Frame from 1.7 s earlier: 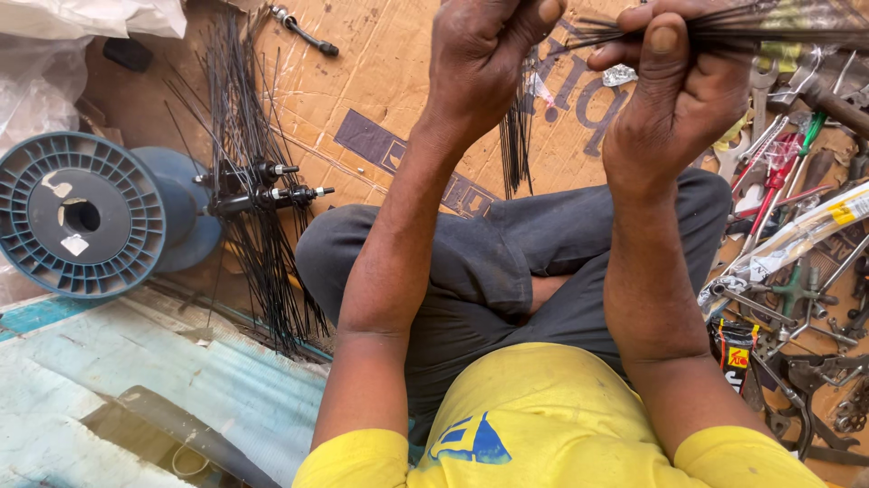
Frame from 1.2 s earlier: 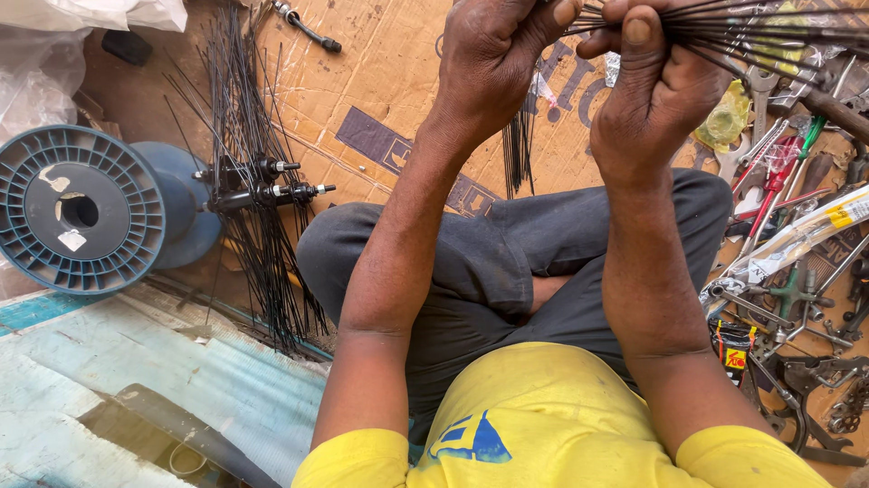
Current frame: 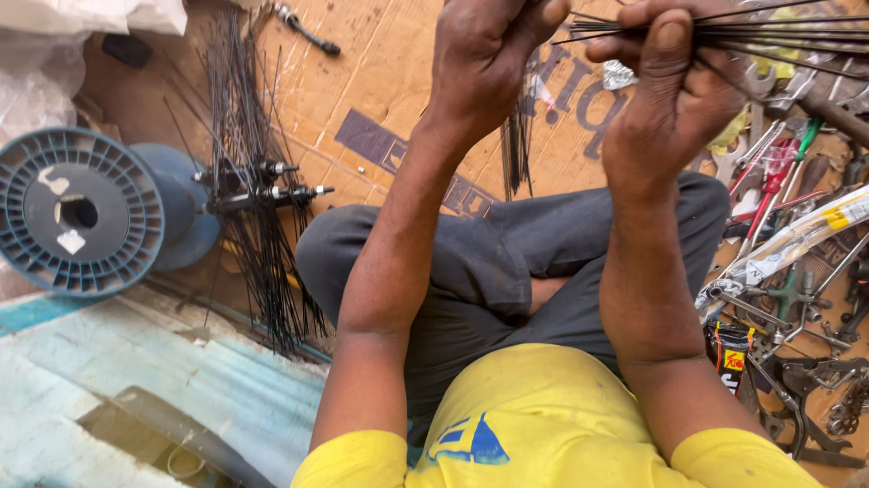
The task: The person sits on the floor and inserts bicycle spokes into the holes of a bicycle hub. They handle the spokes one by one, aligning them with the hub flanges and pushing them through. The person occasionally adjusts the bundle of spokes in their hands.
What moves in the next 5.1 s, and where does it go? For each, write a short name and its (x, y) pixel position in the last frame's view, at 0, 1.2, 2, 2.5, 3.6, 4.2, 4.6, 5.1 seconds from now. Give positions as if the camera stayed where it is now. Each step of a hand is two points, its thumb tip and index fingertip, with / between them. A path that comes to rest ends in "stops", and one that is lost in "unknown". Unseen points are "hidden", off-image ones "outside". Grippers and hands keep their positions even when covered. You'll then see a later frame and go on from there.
black bicycle hub: hidden (507, 30) (526, 51) (490, 29) (483, 49) (488, 52) (488, 51) hidden
handful of black spokes: (706, 31) (512, 134) (735, 34) (713, 31) (670, 61) (612, 62) (525, 67) (532, 100)
left hand: outside/(556, 4) outside (558, 41)/(562, 32) (535, 28)/(528, 23) outside/(493, 16) (500, 3)/(500, 20) outside/(488, 24) outside/(477, 27)
right hand: (667, 29)/(637, 22) (500, 113)/(493, 116) (777, 32)/(725, 23) (686, 47)/(669, 40) (619, 38)/(606, 30) (569, 26)/(562, 24) (529, 63)/(516, 41) (518, 105)/(512, 105)

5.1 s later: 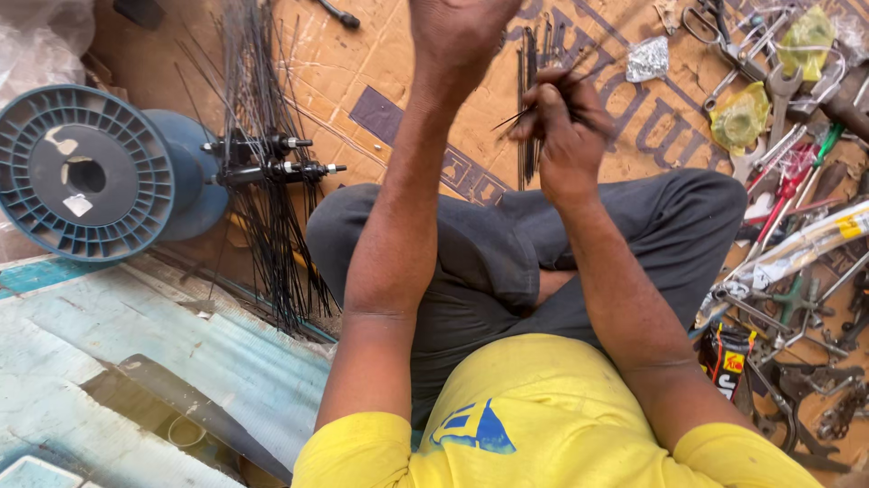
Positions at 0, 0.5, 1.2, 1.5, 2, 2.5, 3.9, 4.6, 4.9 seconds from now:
black bicycle hub: hidden hidden outside outside (509, 5) (508, 7) (518, 17) (527, 23) (515, 5)
handful of black spokes: (554, 92) (538, 85) (540, 81) (671, 29) outside outside outside outside outside
right hand: (539, 97)/(532, 96) (516, 120)/(521, 127) (519, 113)/(522, 112) (618, 41)/(601, 32) (630, 7)/outside outside outside outside (656, 2)/(631, 5)

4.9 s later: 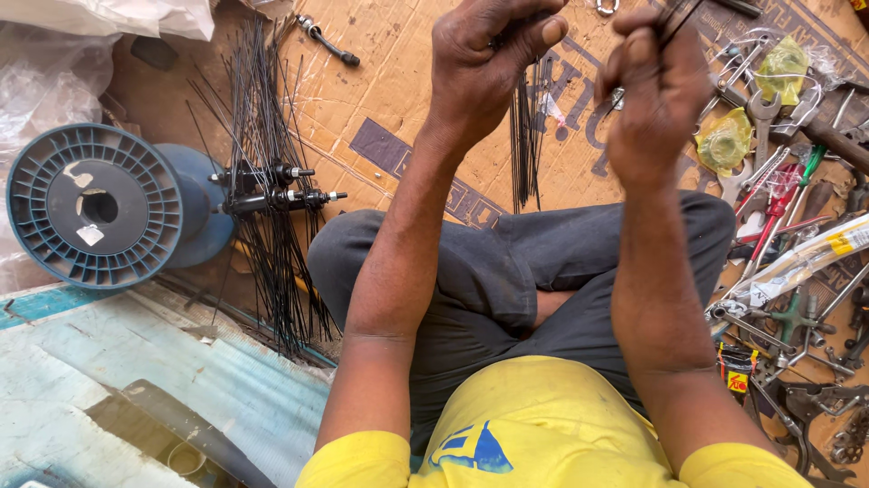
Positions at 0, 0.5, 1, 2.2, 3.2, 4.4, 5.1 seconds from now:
black bicycle hub: (505, 41) (528, 51) (538, 56) (547, 68) (543, 73) (541, 57) (539, 64)
handful of black spokes: (675, 19) (581, 43) (602, 59) (700, 40) (613, 27) (738, 85) (691, 79)
left hand: (561, 26)/(557, 2) (562, 29)/(554, 2) (563, 28)/(556, 10) (591, 55)/(588, 33) (577, 51)/(577, 31) (573, 26)/(568, 9) (572, 31)/(565, 18)
right hand: (634, 35)/(612, 39) (532, 92)/(531, 82) (545, 81)/(560, 64) (682, 14)/(673, 12) outside (703, 77)/(686, 59) (620, 62)/(603, 53)

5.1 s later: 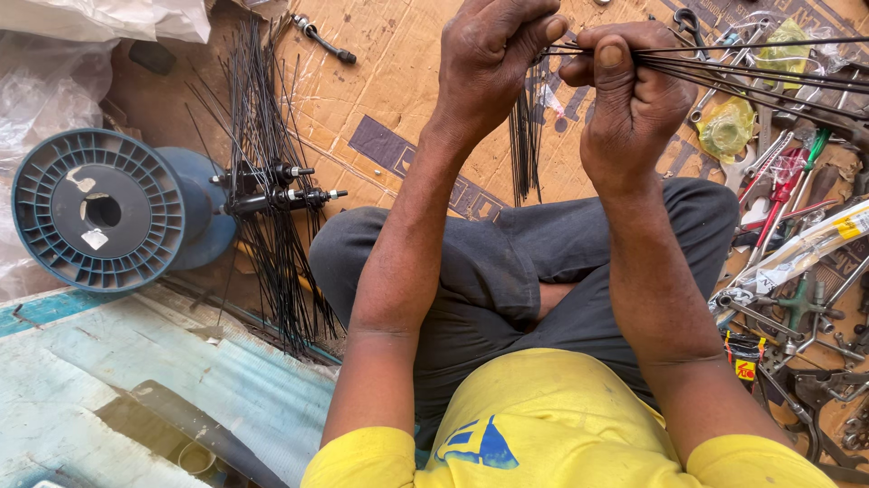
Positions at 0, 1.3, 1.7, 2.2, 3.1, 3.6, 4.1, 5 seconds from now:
black bicycle hub: (527, 54) (531, 47) (531, 43) (522, 37) (529, 47) (538, 49) (538, 55) (502, 40)
handful of black spokes: (679, 64) (636, 20) (575, 22) (583, 16) (557, 33) (561, 30) (577, 26) (526, 104)
left hand: (559, 20)/(551, 7) (551, 16)/(551, 1) (545, 12)/outside (526, 1)/outside (541, 16)/outside (548, 19)/(551, 2) (547, 21)/(555, 1) (502, 15)/(503, 9)
right hand: (606, 49)/(590, 42) outside/(607, 19) outside outside (591, 14)/(572, 23) (574, 10)/(580, 17) outside/(585, 12) (520, 129)/(530, 136)

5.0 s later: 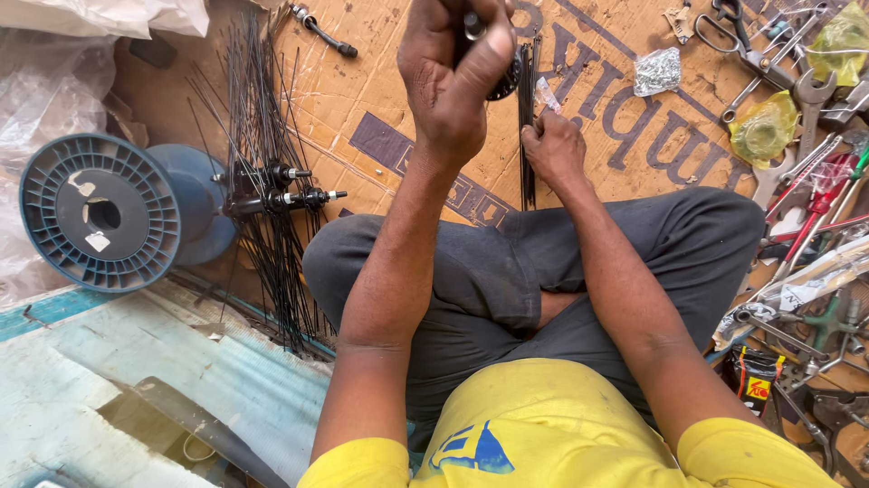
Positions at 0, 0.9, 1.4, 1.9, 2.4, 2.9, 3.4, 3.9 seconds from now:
black bicycle hub: (489, 57) (500, 50) (508, 56) (504, 60) (503, 62) (508, 66) (507, 68) (515, 72)
handful of black spokes: (535, 102) (635, 98) (688, 59) (678, 58) (690, 32) (617, 33) (652, 80) hidden
left hand: (487, 32)/(489, 24) (538, 35)/(535, 7) (554, 46)/(551, 18) (553, 50)/(546, 18) (550, 50)/(548, 21) (551, 54)/(548, 27) (547, 51)/(548, 23) (545, 49)/(548, 21)
right hand: (528, 127)/(539, 134) (621, 114)/(619, 107) (654, 44)/(651, 33) (640, 43)/(638, 33) (677, 37)/(657, 21) (643, 5)/outside (644, 51)/(624, 52) (526, 127)/(558, 75)

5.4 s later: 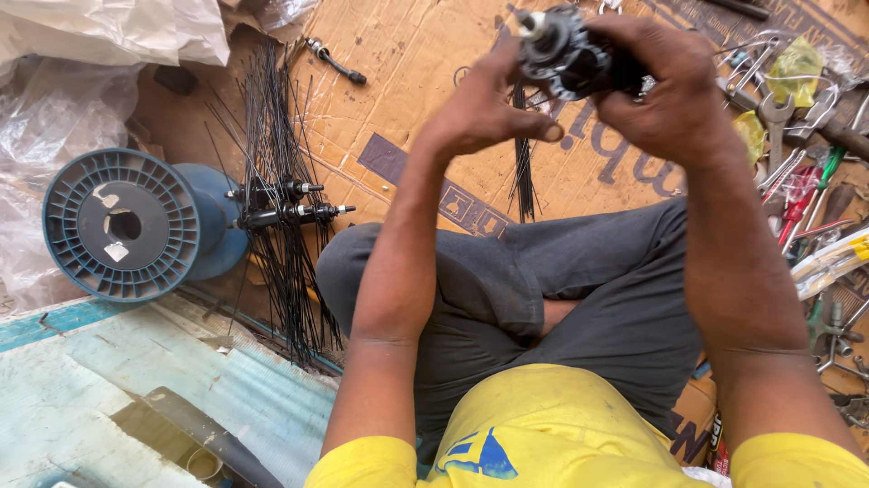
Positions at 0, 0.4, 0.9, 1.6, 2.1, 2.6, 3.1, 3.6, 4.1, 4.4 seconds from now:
black bicycle hub: (568, 57) (704, 82) (709, 81) (758, 94) (794, 127) (634, 199) (660, 157) (596, 111) (544, 75) (525, 72)
left hand: (556, 123)/(552, 61) (522, 77)/(526, 39) (669, 173)/(661, 131) (705, 183)/(696, 140) (634, 50)/(619, 51) (766, 26)/outside (676, 55)/outside (583, 77)/(581, 55) (549, 47)/(538, 55) (494, 18)/(499, 33)
right hand: (605, 80)/(595, 32) (722, 111)/(741, 59) (754, 144)/(741, 73) (801, 155)/(786, 79) (831, 175)/(802, 92) (701, 143)/(664, 85) (756, 24)/(699, 35) (584, 18)/(585, 11) (565, 76)/(595, 12) (585, 119)/(591, 114)

